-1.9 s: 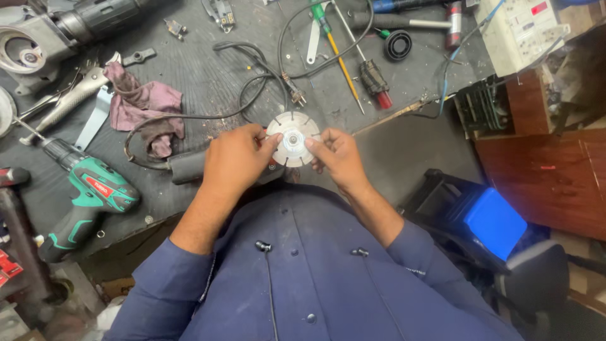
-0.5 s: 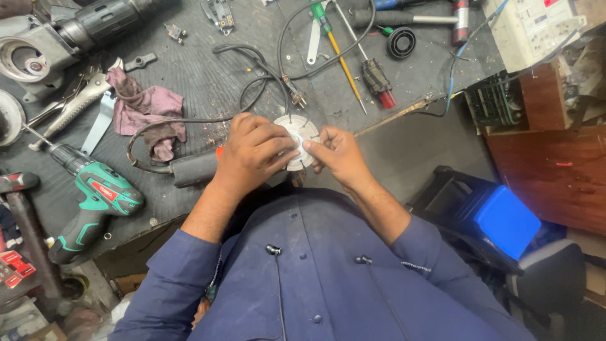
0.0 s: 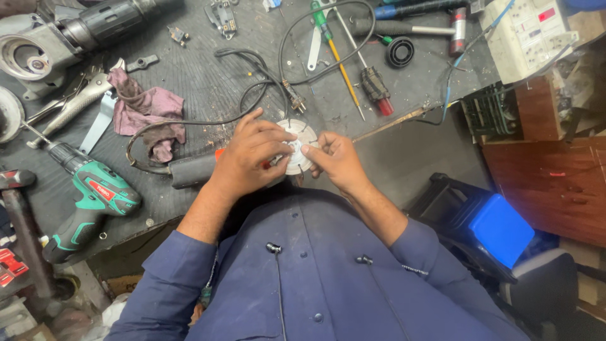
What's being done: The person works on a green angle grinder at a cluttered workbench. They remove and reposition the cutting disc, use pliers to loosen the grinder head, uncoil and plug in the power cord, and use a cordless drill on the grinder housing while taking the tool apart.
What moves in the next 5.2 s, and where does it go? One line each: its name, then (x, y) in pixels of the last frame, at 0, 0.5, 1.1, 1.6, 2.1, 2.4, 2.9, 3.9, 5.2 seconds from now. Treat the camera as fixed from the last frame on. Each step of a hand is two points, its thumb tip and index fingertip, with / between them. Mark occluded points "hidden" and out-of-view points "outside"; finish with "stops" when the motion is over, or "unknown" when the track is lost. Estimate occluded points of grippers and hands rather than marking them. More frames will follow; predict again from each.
orange angle grinder with silver disc: (248, 161) (249, 160) (250, 155) (247, 157) (258, 155) (251, 157) (251, 159) (200, 189) (243, 233)
silver locking pliers: (76, 104) (76, 104) (76, 104) (76, 104) (76, 104) (76, 104) (100, 91) outside (145, 246)
left hand: (288, 159)/(288, 151) (287, 162)/(288, 152) (270, 148)/(269, 117) (300, 154)/(280, 139) (225, 128)/(226, 114) (101, 157)/(65, 142) (85, 131)/(65, 115) outside (125, 282)/(148, 226)
right hand: (305, 148)/(318, 156) (305, 149)/(319, 157) (305, 150)/(319, 156) (307, 149)/(319, 156) (332, 139)/(321, 144) (307, 169)/(300, 150) (293, 178)/(294, 159) (184, 205)/(213, 161) (249, 270)/(241, 210)

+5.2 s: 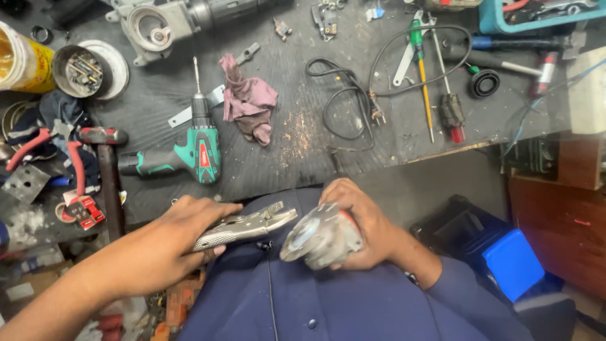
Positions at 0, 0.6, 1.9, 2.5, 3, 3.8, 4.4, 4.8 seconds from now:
orange angle grinder with silver disc: (327, 233) (327, 238) (346, 210) (390, 170) (390, 204) (372, 176) (393, 162) (409, 157)
silver locking pliers: (241, 227) (272, 271) (281, 226) (346, 172) (344, 194) (386, 117) (389, 228) (400, 186)
left hand: (219, 255)/(240, 208) (248, 327)/(238, 278) (265, 271)/(234, 262) (339, 199)/(332, 183) (333, 171)/(347, 151) outside/(416, 20) (446, 311)/(421, 255) (455, 313)/(403, 263)
right hand: (328, 267)/(327, 211) (334, 270)/(321, 213) (357, 236)/(339, 184) (428, 174)/(373, 147) (420, 214)/(369, 186) (407, 179)/(357, 153) (432, 162)/(380, 137) (416, 180)/(418, 110)

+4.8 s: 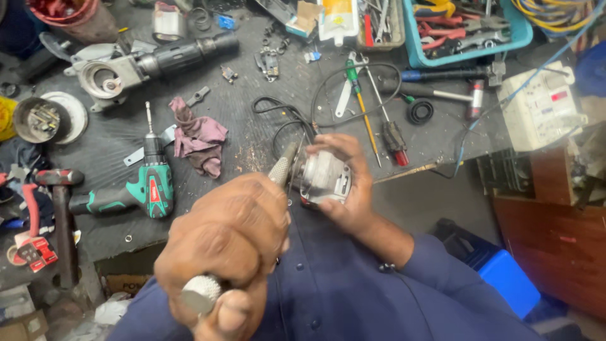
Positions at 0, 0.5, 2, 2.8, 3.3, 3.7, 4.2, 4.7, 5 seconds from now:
orange angle grinder with silver disc: (320, 180) (322, 148) (298, 217) (292, 228) (342, 191) (370, 201) (357, 224) (327, 223) (326, 229)
silver locking pliers: (260, 204) (288, 151) (208, 194) (199, 178) (204, 162) (194, 147) stops
black power cord with plug: (311, 131) (311, 131) (311, 131) (311, 131) (311, 131) (311, 131) (326, 134) (296, 196) (301, 195)
left hand: (239, 311)/(251, 275) (323, 247)/(296, 221) (229, 270)/(292, 220) (150, 94)/(160, 70) (248, 117)/(251, 119) (286, 141)/(307, 114) (307, 116)/(311, 112) (266, 237)/(302, 205) (280, 221)/(275, 217)
right hand: (323, 201)/(328, 137) (320, 144)/(320, 115) (293, 240)/(294, 191) (294, 255)/(285, 206) (341, 228)/(377, 168) (350, 206)/(360, 185) (339, 236)/(344, 208) (310, 247)/(308, 206) (304, 251)/(308, 206)

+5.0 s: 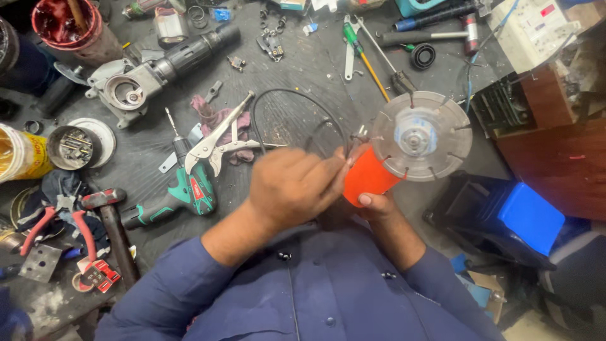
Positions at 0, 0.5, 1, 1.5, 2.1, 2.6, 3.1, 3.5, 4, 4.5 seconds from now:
orange angle grinder with silver disc: (377, 172) (478, 162) (524, 214) outside (586, 294) (595, 297) (592, 302) (569, 292) (575, 310) (549, 306)
black power cord with plug: (355, 137) (412, 141) (472, 184) (574, 229) (568, 36) (540, 40) (561, 50) (581, 59) stops
left hand: (340, 168)/(335, 164) (354, 169)/(355, 163) (475, 168)/(474, 160) (596, 226)/(556, 212) (548, 36)/(536, 32) (518, 34)/(517, 24) (554, 70)/(560, 66) (557, 273)/(582, 268) (536, 275)/(545, 265) (553, 189)/(567, 190)
right hand: (363, 196)/(352, 158) (497, 162)/(467, 151) (529, 236)/(498, 204) outside/(591, 252) (567, 288)/(585, 270) (581, 291)/(580, 278) (598, 305)/(579, 283) (553, 292)/(540, 269) (557, 304)/(543, 284) (551, 304)/(537, 284)

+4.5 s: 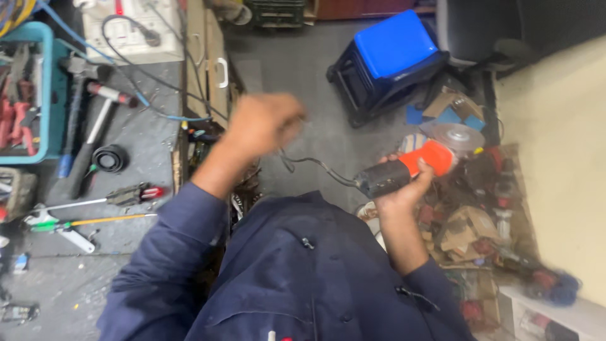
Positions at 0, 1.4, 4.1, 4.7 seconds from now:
orange angle grinder with silver disc: (424, 161) outside hidden hidden
black power cord with plug: (150, 38) (328, 1) hidden hidden
green angle grinder with wrapped cord: hidden hidden outside (251, 36)
left hand: (289, 124)/(294, 115) (316, 13)/outside unknown
right hand: (423, 160)/(402, 155) outside outside (295, 47)/outside

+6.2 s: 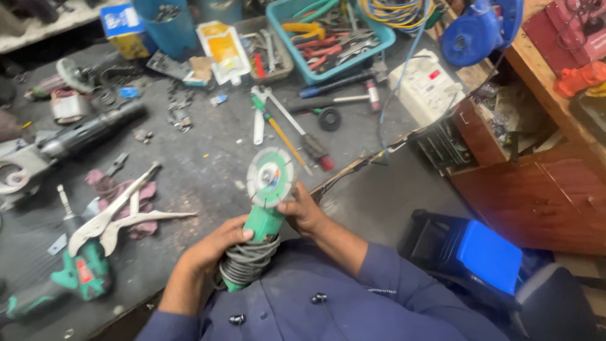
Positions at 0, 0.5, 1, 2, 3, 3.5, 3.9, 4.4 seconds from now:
silver locking pliers: (116, 212) (116, 212) (116, 212) (116, 212) (164, 197) (190, 189) (106, 206) (204, 226)
green angle grinder with wrapped cord: (261, 220) (259, 188) (251, 193) (224, 215) (199, 216) (199, 216) (223, 218) (204, 188)
left hand: (249, 232)/(266, 219) (227, 232)/(200, 178) (242, 237)/(231, 178) (193, 266)/(174, 224) unknown
right hand: (281, 209)/(264, 183) (260, 179)/(266, 151) (253, 180)/(258, 145) (278, 212)/(277, 199) (244, 145)/(239, 125) (231, 238)/(214, 222) (289, 174)/(285, 171) (268, 177)/(266, 169)

